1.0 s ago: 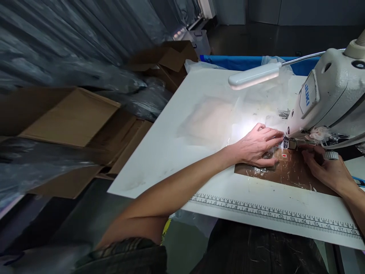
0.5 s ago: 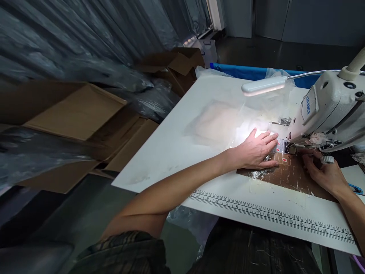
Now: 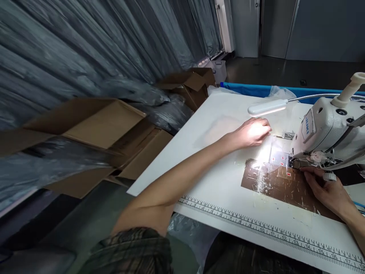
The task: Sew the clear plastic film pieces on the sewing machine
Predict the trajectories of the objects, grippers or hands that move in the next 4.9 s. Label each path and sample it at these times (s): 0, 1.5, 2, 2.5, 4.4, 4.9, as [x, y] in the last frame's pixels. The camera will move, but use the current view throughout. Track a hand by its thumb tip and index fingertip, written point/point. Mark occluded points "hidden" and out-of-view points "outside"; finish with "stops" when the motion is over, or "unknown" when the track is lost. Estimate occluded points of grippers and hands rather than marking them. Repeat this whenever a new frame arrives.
clear plastic film piece: hidden [227, 140] [231, 140] [262, 186] [263, 184] [263, 184]
left hand: [266, 134]/[266, 136] [224, 142]/[225, 138] [227, 154]/[224, 151] [259, 183]/[260, 185] [221, 138]/[226, 129] [232, 148]/[235, 141]
right hand: [305, 173]/[302, 172] [299, 180]/[294, 174] unknown

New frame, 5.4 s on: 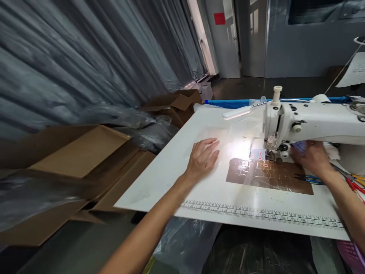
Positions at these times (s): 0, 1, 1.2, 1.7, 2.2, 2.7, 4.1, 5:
clear plastic film piece: [246, 180] [254, 170] [251, 173] stops
left hand: [216, 151]/[221, 143] [249, 159]/[254, 160] [258, 178]/[263, 171] [261, 173]/[259, 162] [260, 171]/[259, 171] [260, 171]/[256, 174] [259, 169]/[259, 173] [258, 171]/[256, 174]
right hand: [292, 149]/[295, 146] [272, 161]/[271, 165] [264, 167]/[270, 171] [265, 167]/[271, 166] [264, 174]/[260, 173] [269, 170]/[262, 166] [272, 168]/[264, 163] [270, 169]/[263, 163]

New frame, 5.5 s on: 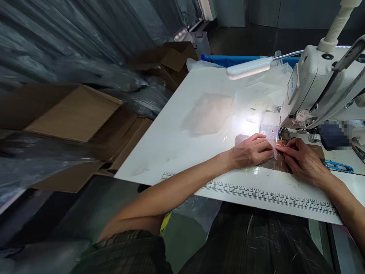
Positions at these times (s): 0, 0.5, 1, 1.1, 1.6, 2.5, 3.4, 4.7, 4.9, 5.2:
clear plastic film piece: [259, 151] [258, 152] [259, 151] [258, 151] [259, 151] [254, 142] [256, 142] stops
left hand: [270, 153]/[270, 155] [271, 156]/[269, 156] [270, 150]/[268, 148] [270, 151]/[270, 148] [273, 152]/[273, 144] [272, 145]/[273, 140] [274, 144]/[272, 141] [274, 135]/[270, 135] [273, 140]/[276, 142] [272, 140]/[274, 142]
right hand: [285, 154]/[273, 148] [285, 159]/[272, 156] [284, 160]/[274, 155] [284, 160]/[274, 155] [284, 157]/[275, 153] [285, 155]/[275, 148] [284, 154]/[277, 148] [295, 147]/[288, 143] [293, 145]/[288, 146] [292, 144]/[288, 143]

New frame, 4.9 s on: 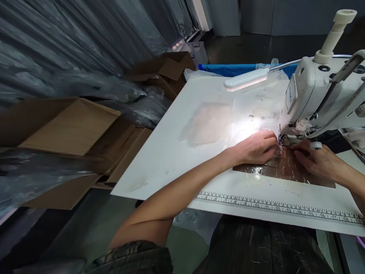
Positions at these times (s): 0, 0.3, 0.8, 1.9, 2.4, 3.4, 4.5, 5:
left hand: [274, 148]/[277, 149] [273, 147]/[275, 150] [280, 147]/[274, 150] [276, 154]/[274, 154] [277, 155]/[272, 155] [278, 156]/[275, 155] [276, 157]/[273, 153] [274, 155]/[274, 146]
right hand: [295, 152]/[289, 152] [293, 150]/[289, 149] [294, 150]/[289, 149] [294, 152]/[282, 146] [296, 151]/[284, 146] [295, 153]/[282, 146] [286, 158]/[279, 150] [286, 157]/[279, 148]

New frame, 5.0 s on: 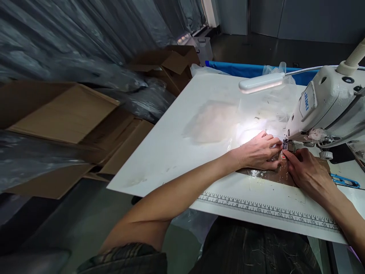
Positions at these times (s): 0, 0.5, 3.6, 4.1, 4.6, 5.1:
clear plastic film piece: hidden hidden [216, 123] [242, 167] [259, 180] [263, 169]
left hand: [279, 160]/[278, 150] [280, 162]/[278, 147] [220, 129]/[220, 132] [244, 147]/[244, 143] [270, 181]/[269, 181] [253, 150]/[254, 145]
right hand: [290, 162]/[283, 152] [305, 149]/[303, 154] unknown

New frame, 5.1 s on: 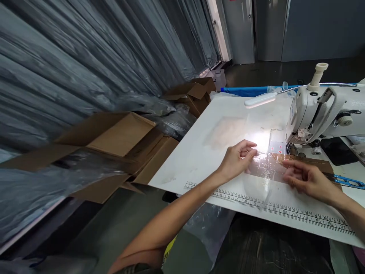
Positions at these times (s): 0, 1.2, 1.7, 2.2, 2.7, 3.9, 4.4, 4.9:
clear plastic film piece: [266, 167] [274, 169] [273, 169] [269, 162] [270, 165] stops
left hand: [257, 151]/[257, 148] [287, 164]/[285, 166] [287, 159]/[286, 162] [279, 150]/[276, 151] [276, 171]/[274, 169] [280, 170]/[279, 170] [284, 165]/[284, 165] [279, 170]/[280, 170]
right hand: [283, 176]/[277, 164] [299, 159]/[296, 157] [290, 165]/[291, 167] [283, 166]/[286, 171] [287, 160]/[282, 159] [294, 166]/[282, 160] [290, 178]/[278, 171] [296, 168]/[285, 161]

